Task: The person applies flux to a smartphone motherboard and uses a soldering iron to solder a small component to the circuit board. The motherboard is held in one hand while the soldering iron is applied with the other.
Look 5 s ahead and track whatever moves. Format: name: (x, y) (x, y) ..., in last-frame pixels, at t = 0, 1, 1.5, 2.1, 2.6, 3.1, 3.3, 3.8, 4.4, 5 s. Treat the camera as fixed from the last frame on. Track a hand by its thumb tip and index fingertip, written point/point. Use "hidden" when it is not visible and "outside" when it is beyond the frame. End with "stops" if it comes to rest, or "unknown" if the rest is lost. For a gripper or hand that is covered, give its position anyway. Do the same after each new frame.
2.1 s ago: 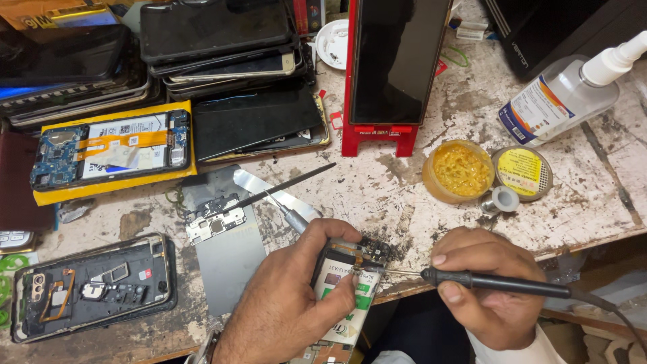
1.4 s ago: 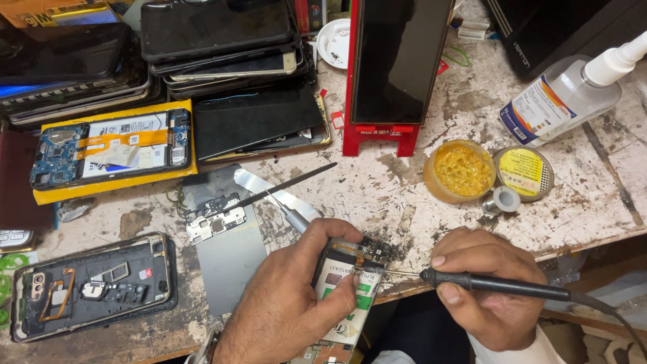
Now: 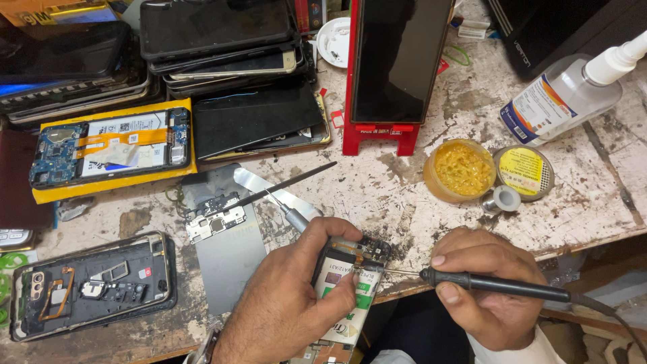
opened smartphone with green-and-white battery: (350, 298) (344, 309) (344, 310) (343, 311) (343, 311) (343, 310) (343, 311) (344, 310) (346, 304) (346, 304)

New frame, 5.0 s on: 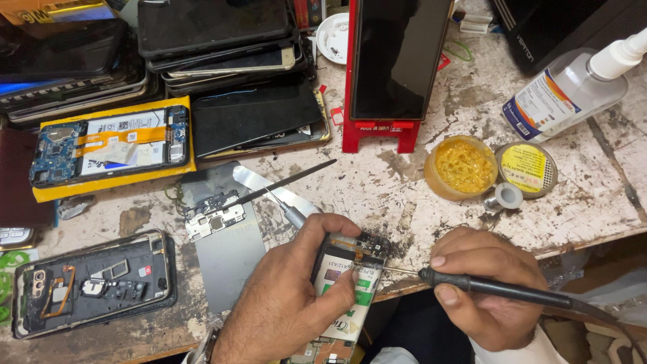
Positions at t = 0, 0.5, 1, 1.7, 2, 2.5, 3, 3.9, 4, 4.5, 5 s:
black soldering iron: (483, 285) (482, 285) (485, 286) (484, 286) (482, 287) (478, 285) (483, 285) (484, 296) (484, 291) (474, 279) (458, 288)
opened smartphone with green-and-white battery: (345, 300) (344, 300) (345, 301) (345, 301) (345, 301) (343, 301) (344, 301) (333, 314) (329, 317) stops
left hand: (350, 279)/(351, 228) (350, 279)/(351, 228) (351, 279)/(349, 229) (350, 276)/(351, 228) (347, 279)/(349, 232) (350, 279)/(351, 228) (350, 278)/(351, 229) (346, 291)/(354, 241) (342, 293)/(352, 241) (329, 288)/(339, 241) (333, 286)/(338, 238)
right hand: (440, 281)/(444, 262) (438, 280)/(442, 261) (442, 280)/(445, 259) (441, 280)/(444, 260) (437, 281)/(442, 261) (436, 280)/(439, 261) (440, 280)/(444, 258) (456, 295)/(462, 274) (461, 283)/(466, 262) (455, 275)/(460, 253) (437, 282)/(445, 264)

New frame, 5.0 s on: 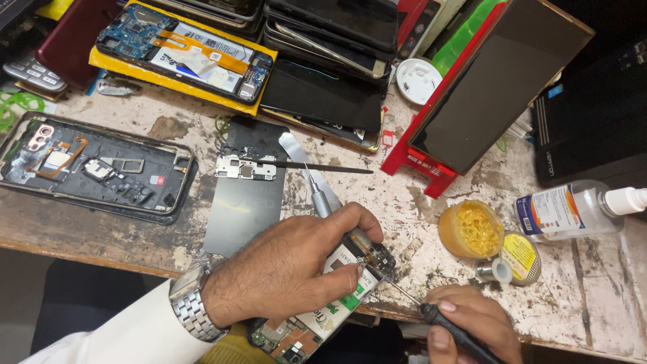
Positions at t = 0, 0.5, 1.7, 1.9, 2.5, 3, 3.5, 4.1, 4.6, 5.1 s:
black soldering iron: (452, 330) (451, 329) (448, 331) (455, 331) outside (480, 342) (465, 340) stops
right hand: (432, 318)/(449, 303) (431, 319)/(448, 304) (427, 319)/(443, 305) (436, 320)/(451, 305) (527, 363)/(531, 350) (454, 325)/(462, 312) (437, 322)/(451, 305) stops

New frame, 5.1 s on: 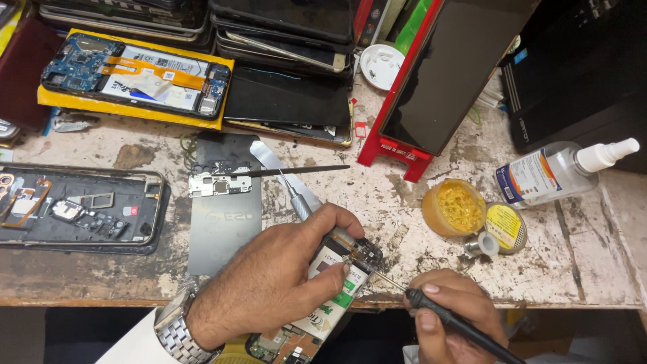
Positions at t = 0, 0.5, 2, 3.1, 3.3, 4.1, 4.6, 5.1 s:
black soldering iron: (449, 318) (449, 319) (485, 334) (451, 316) stops
right hand: (421, 303)/(434, 285) (423, 305)/(436, 286) (468, 349)/(486, 326) (434, 302)/(437, 286) (433, 302)/(434, 286) (434, 303)/(437, 286) stops

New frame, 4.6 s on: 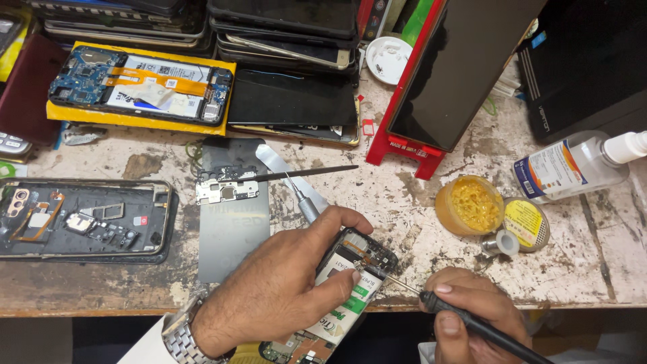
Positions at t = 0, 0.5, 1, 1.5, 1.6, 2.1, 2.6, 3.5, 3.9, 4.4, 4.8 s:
black soldering iron: (465, 317) (466, 320) (461, 320) (464, 321) (464, 322) (468, 330) stops
right hand: (446, 305)/(449, 287) (447, 307)/(452, 288) (439, 309)/(444, 291) (443, 309)/(449, 290) (442, 311)/(448, 290) (436, 316)/(447, 295) (433, 318)/(444, 298) stops

